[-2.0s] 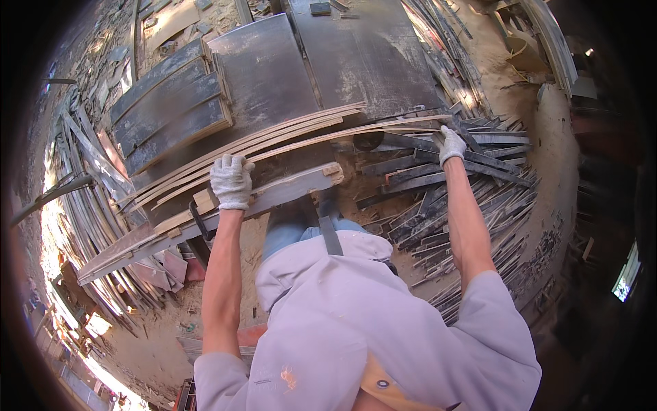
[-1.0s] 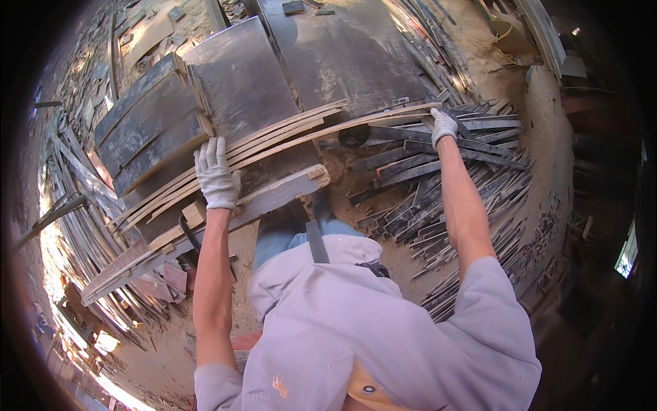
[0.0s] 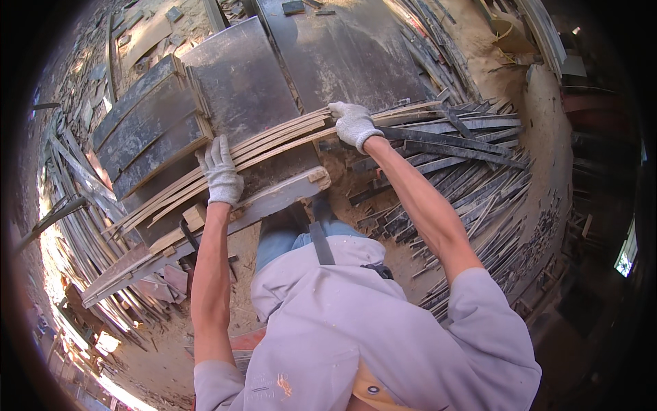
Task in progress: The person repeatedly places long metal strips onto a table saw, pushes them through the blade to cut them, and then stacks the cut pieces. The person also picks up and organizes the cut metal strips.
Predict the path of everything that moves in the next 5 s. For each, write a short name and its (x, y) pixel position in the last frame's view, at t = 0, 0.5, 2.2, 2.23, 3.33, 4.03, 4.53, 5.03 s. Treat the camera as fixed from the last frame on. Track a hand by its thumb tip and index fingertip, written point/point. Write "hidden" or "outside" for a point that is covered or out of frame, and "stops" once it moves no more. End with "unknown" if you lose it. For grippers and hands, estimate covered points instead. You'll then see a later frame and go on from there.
bundle of long plywood strips: (257, 148) (243, 159) (209, 79) (209, 81) (205, 59) (199, 139) (196, 153) (196, 153)
sliding saw table with fence: (238, 99) (239, 96) (213, 19) (213, 20) (210, 14) (221, 57) (225, 73) (225, 73)
pair of dark plywood offcuts: hidden hidden hidden hidden (329, 9) (337, 37) (375, 101) (396, 115)
left hand: (233, 172)/(222, 135) (232, 170)/(231, 147) (198, 72)/(197, 53) (198, 72)/(197, 53) (192, 57)/(192, 40) (217, 118)/(209, 93) (383, 105)/(361, 93) (389, 125)/(383, 124)
right hand: (342, 118)/(331, 105) (265, 168)/(251, 129) (230, 53)/(227, 44) (230, 53)/(227, 44) (222, 37)/(218, 27) (361, 38)/(354, 24) (386, 119)/(380, 112) (389, 156)/(392, 125)

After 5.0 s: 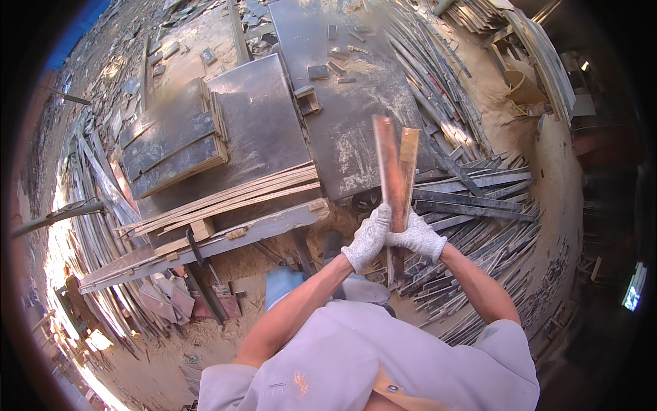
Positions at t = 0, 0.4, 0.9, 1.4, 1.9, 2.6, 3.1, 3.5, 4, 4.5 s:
bundle of long plywood strips: (221, 202) (221, 202) (221, 202) (221, 202) (213, 210) (240, 197) (246, 197) stops
pair of dark plywood offcuts: (396, 200) (386, 152) (356, 55) hidden hidden hidden hidden hidden hidden hidden
left hand: (387, 213)/(386, 206) (319, 221)/(313, 208) (262, 234)/(261, 226) (248, 223)/(242, 218) (250, 226)/(240, 221) (251, 214)/(222, 197) (247, 206)/(229, 169) (241, 202)/(231, 175) (237, 199)/(222, 163) (239, 199)/(231, 175)
right hand: (385, 239)/(393, 206) (407, 168)/(407, 158) (342, 53)/(358, 45) (303, 153)/(305, 145) (299, 160)/(299, 158) (344, 149)/(343, 147) (344, 155)/(344, 142) (258, 199)/(253, 163) (368, 150)/(357, 142) (265, 196)/(262, 161)

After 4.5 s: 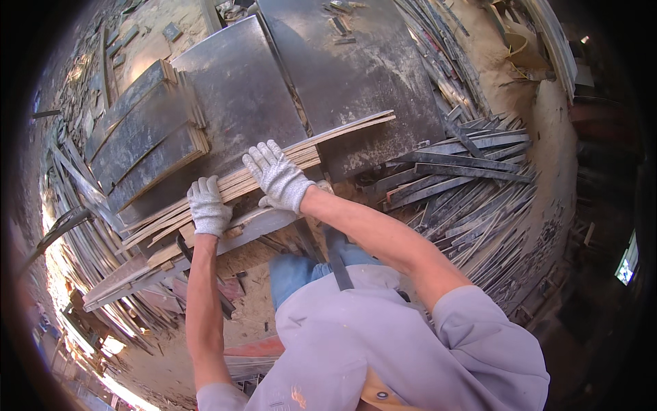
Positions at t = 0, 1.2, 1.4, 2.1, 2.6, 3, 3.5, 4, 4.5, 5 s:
bundle of long plywood strips: (234, 186) (206, 127) (207, 124) (193, 131) (213, 175) (233, 223) (233, 223) (233, 223) (222, 231) (211, 287)
sliding saw table with fence: (238, 103) (213, 60) (212, 58) (208, 56) (224, 89) (259, 170) stops
pair of short plywood offcuts: hidden hidden hidden (386, 118) (389, 164) (392, 247) (393, 303) hidden hidden hidden
left hand: (229, 202)/(215, 176) (188, 134)/(184, 112) (190, 132)/(183, 111) (192, 131)/(181, 114) (220, 190)/(208, 169) (358, 266)/(331, 220) (394, 313)/(386, 285) (292, 292)/(294, 275) (229, 294)/(250, 270) (248, 355)/(257, 330)
right hand: (261, 197)/(250, 156) (228, 109)/(223, 93) (227, 110)/(223, 92) (237, 108)/(247, 64) (384, 152)/(397, 141) (393, 232)/(390, 202) (393, 294)/(390, 254) (386, 269)/(377, 176) (284, 265)/(282, 256) (307, 330)/(305, 320)

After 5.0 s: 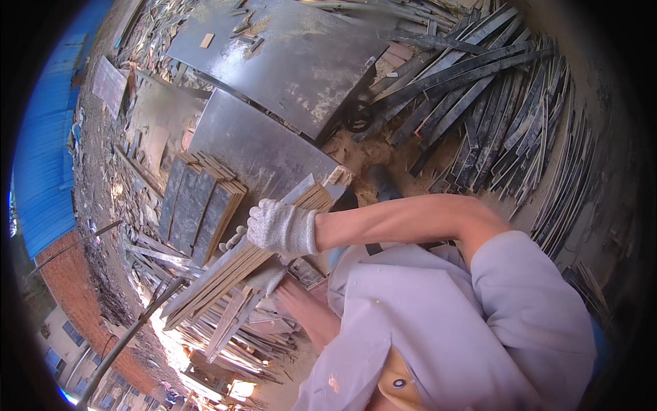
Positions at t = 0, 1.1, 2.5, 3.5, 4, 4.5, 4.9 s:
bundle of long plywood strips: (246, 255) (347, 163) (342, 172) (343, 163) (350, 167) (338, 159) (311, 133)
sliding saw table with fence: (251, 164) (251, 164) (251, 164) (251, 164) (251, 164) (237, 145) (213, 123)
left hand: (222, 266)/(224, 241) (284, 215)/(272, 206) (266, 221)/(257, 220) (270, 210)/(261, 208) (272, 206)/(264, 203) (260, 195)/(252, 193) (232, 171)/(226, 172)
right hand: (270, 243)/(261, 231) (360, 113)/(354, 117) (369, 133)/(345, 120) (361, 117)/(344, 111) (366, 121)/(347, 110) (348, 108)/(328, 98) (315, 82)/(300, 77)

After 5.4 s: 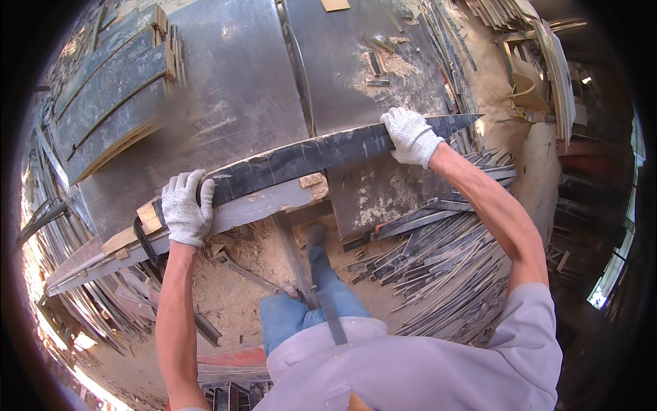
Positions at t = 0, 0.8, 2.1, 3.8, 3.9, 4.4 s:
bundle of long plywood strips: (306, 157) (292, 114) (241, 187) (269, 273) stops
sliding saw table with fence: (226, 92) (213, 70) (231, 101) (270, 215) stops
bunch of dark pointed plywood strips: hidden hidden (457, 235) (463, 359) (471, 368) (424, 351)
left hand: (208, 182)/(202, 174) (188, 135)/(182, 132) (223, 208)/(208, 198) (499, 386)/(485, 334) (497, 372)/(466, 299) (367, 347)/(365, 322)
right hand: (395, 145)/(388, 125) (384, 103)/(377, 84) (453, 253)/(444, 222) (459, 372)/(451, 352) (461, 386)/(454, 366) (425, 382)/(425, 330)

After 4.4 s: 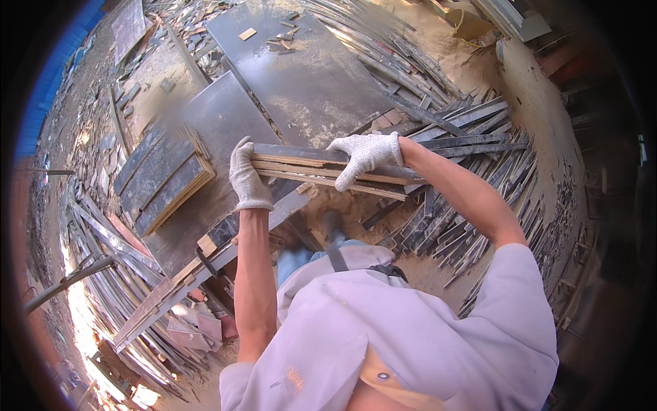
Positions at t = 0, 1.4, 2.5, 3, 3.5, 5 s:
bunch of dark pointed plywood strips: (331, 169) (270, 96) (259, 88) (275, 64) (314, 72) (257, 101)
small stack of short plywood pieces: hidden hidden hidden (220, 89) (231, 127) (227, 139)
left hand: (248, 143)/(249, 134) (236, 128)/(230, 114) (229, 118)/(223, 104) (222, 106)/(214, 95) (240, 141)/(222, 138) (244, 123)/(232, 108)
right hand: (337, 192)/(331, 157) (279, 100)/(272, 90) (270, 91)/(262, 80) (261, 79)/(258, 66) (308, 75)/(316, 76) (285, 90)/(280, 82)

